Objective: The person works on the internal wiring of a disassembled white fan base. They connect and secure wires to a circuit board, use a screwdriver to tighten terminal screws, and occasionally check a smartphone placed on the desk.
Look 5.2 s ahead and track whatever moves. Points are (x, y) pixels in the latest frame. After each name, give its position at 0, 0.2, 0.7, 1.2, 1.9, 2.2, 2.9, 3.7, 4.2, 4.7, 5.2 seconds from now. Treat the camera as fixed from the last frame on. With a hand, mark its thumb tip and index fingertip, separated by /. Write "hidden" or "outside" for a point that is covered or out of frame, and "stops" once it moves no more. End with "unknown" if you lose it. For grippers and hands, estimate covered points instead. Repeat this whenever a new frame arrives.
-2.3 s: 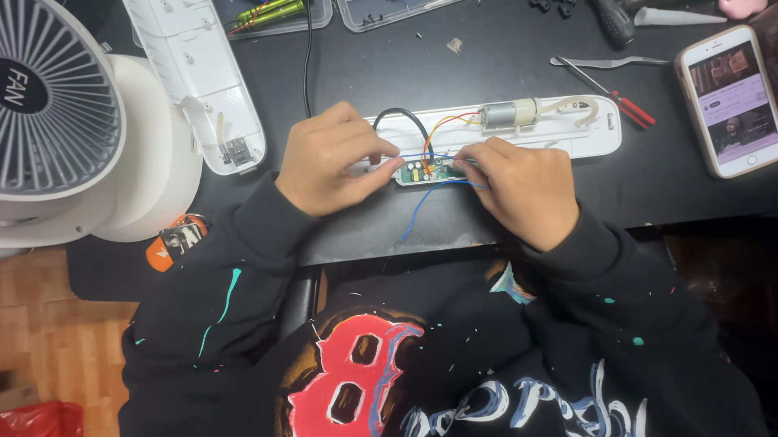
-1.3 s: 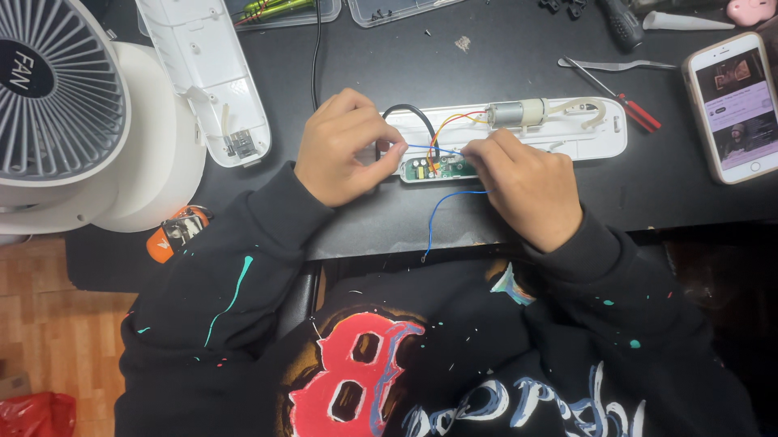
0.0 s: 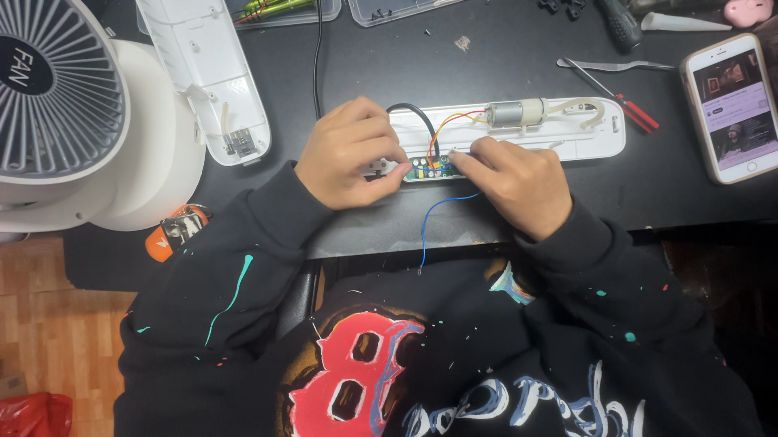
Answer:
blue wire with white connector: (452, 198) (453, 199) (451, 200) (449, 202) (456, 197) (486, 206) (454, 205) (473, 179) (479, 168) stops
left hand: (410, 160)/(403, 163) (410, 160)/(403, 164) (410, 160)/(403, 163) (411, 162)/(402, 165) (410, 162)/(403, 165) (405, 144)/(407, 144) (403, 133)/(412, 125) (434, 180)/(395, 93) (421, 201)/(413, 182) (455, 224)/(461, 200) (452, 210)/(457, 194)
right hand: (469, 153)/(462, 160) (467, 154)/(462, 160) (466, 156)/(464, 160) (465, 161)/(467, 160) (475, 152)/(464, 158) (464, 176)/(466, 178) (465, 204)/(468, 186) (481, 195)/(510, 173) (487, 183)/(496, 159) (470, 193)/(499, 211) (458, 202)/(491, 220)

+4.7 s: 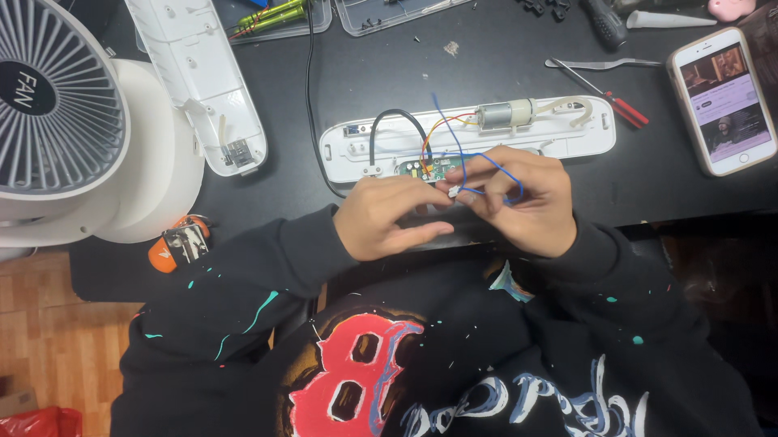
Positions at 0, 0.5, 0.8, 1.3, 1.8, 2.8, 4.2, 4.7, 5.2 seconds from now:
blue wire with white connector: (477, 170) (472, 172) (489, 181) (509, 183) (516, 176) (456, 208) (486, 180) (441, 159) (438, 156)
left hand: (446, 225)/(452, 202) (443, 212)/(447, 196) (440, 211)/(444, 202) (415, 184)/(418, 182) (419, 184)/(432, 183) (436, 207)/(431, 203) (412, 173)/(420, 166) (347, 108)/(353, 104) (360, 105)/(366, 110)
right hand: (459, 195)/(488, 211) (448, 204)/(481, 220) (467, 218)/(493, 219) (618, 112)/(663, 127) (663, 63)/(744, 15) (438, 215)/(455, 215) (464, 181)/(471, 181) (463, 165)/(456, 162) (460, 160)/(455, 161)

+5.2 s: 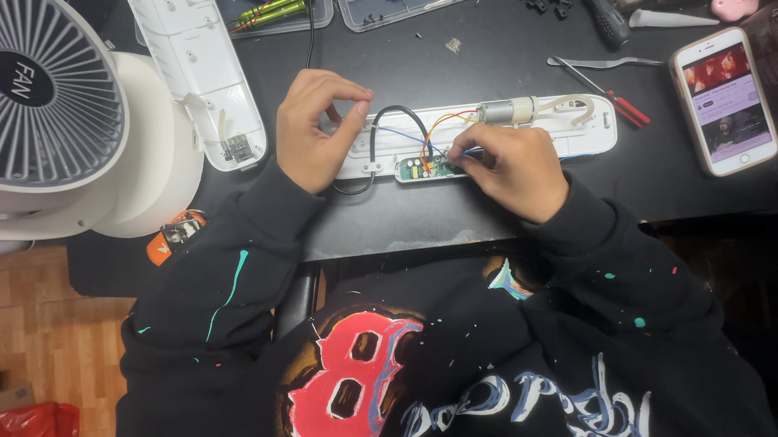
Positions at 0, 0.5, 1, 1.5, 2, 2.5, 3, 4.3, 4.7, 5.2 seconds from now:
blue wire with white connector: (440, 153) (451, 152) (449, 152) (441, 152) (439, 149) (437, 151) (508, 147) (446, 147) (407, 143) (398, 143)
left hand: (363, 100)/(369, 106) (372, 110)/(376, 108) (373, 113)/(379, 107) (374, 115)/(380, 108) (376, 116)/(382, 109) (390, 130)/(389, 102) (402, 187)/(399, 90) (590, 184)/(576, 149) (591, 134)/(606, 127) (536, 132)/(533, 132)
right hand: (462, 157)/(458, 158) (458, 161)/(449, 145) (460, 161)/(452, 139) (457, 158)/(455, 138) (463, 151)/(452, 128) (477, 169)/(464, 142) (605, 139)/(605, 146) (628, 117)/(624, 122) (605, 119)/(638, 111) (656, 107)/(661, 108)

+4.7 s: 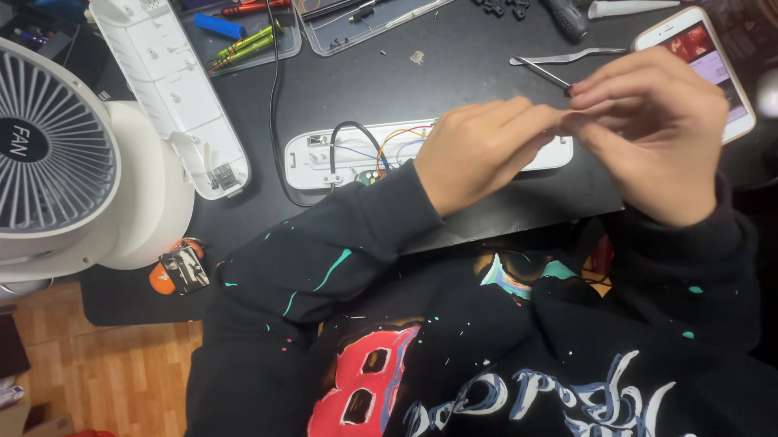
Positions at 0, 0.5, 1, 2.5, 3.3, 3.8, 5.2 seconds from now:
blue wire with white connector: (371, 155) (368, 155) (367, 154) (505, 128) (364, 153) stops
left hand: (542, 129)/(555, 120) (499, 131)/(494, 132) (484, 109)/(489, 136) (443, 134)/(461, 145) (505, 120)/(501, 129) (496, 118)/(495, 132) (492, 125)/(508, 122)
right hand: (553, 113)/(580, 102) (601, 96)/(603, 97) (570, 95)/(560, 88) (553, 75)/(555, 82) (522, 113)/(527, 111) (525, 110)/(523, 113) (539, 105)/(527, 110)

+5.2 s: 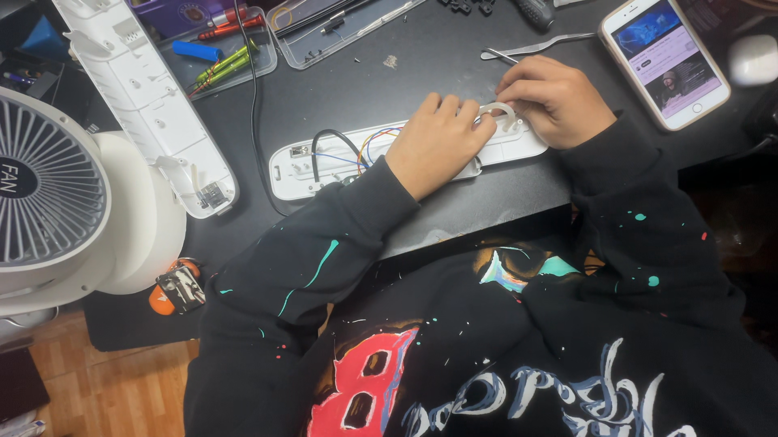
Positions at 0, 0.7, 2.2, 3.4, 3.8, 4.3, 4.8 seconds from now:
left hand: (467, 121)/(483, 117) (464, 124)/(470, 128) (463, 130)/(482, 122) (459, 128)/(477, 125) (474, 131)/(479, 120) stops
right hand: (513, 97)/(501, 103) (515, 91)/(505, 101) (405, 41)/(402, 38) (410, 18)/(410, 19) (495, 67)/(498, 64) (501, 104)/(499, 102) (507, 100)/(499, 106)

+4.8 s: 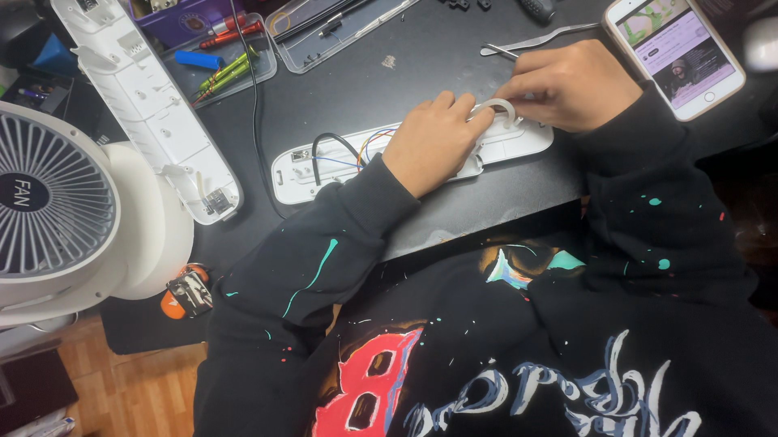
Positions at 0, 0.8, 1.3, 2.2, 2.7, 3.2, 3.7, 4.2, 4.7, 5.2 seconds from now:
right hand: (508, 96)/(500, 102) (505, 100)/(501, 100) (517, 59)/(520, 57) (536, 31)/(538, 15) (502, 76)/(517, 50) (507, 95)/(517, 86) (505, 104)/(510, 83) (503, 106)/(498, 90) (498, 104)/(494, 103) (498, 106)/(494, 103)

